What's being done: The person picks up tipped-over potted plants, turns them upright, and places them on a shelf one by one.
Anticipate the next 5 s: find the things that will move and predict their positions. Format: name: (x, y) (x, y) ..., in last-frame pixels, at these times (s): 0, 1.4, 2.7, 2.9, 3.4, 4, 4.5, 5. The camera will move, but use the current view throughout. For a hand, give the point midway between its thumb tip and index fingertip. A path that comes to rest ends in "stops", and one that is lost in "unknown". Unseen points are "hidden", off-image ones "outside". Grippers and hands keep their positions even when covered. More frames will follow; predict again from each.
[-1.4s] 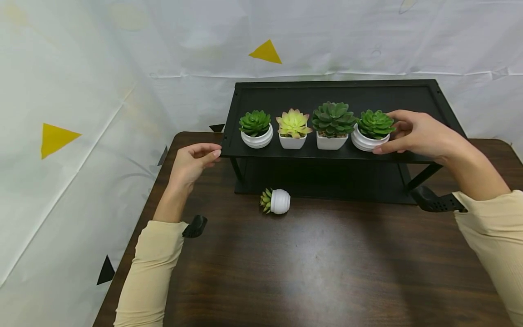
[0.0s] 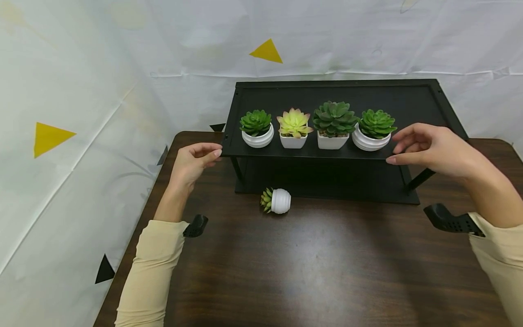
right hand: (388, 151) (354, 181) (299, 205) (295, 204) (285, 199) (280, 196) (279, 197) (283, 201)

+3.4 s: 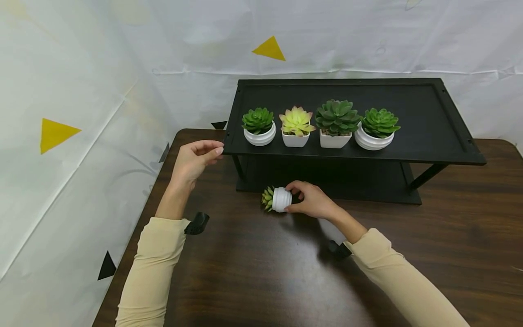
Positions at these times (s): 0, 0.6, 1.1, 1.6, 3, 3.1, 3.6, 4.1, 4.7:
pink-green succulent in round white pot: (278, 200) (277, 199) (277, 201) (278, 203) (286, 211) (288, 213) (294, 215) stops
right hand: (287, 198) (282, 195) (281, 196) (284, 199) (293, 210) (294, 211) (297, 214) stops

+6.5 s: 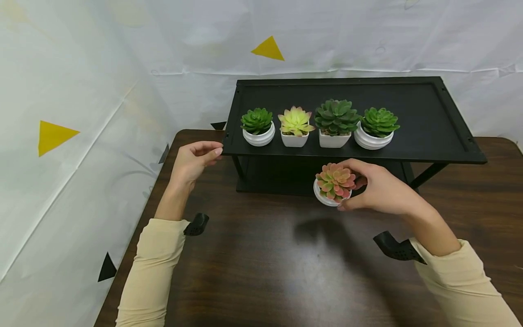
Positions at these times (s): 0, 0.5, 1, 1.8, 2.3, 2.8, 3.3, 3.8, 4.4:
pink-green succulent in round white pot: (334, 185) (365, 171) (387, 167) (420, 152) (425, 142) (425, 133) (424, 128) stops
right hand: (332, 188) (360, 174) (381, 172) (414, 160) (416, 148) (416, 142) (416, 136) (415, 137) (423, 135)

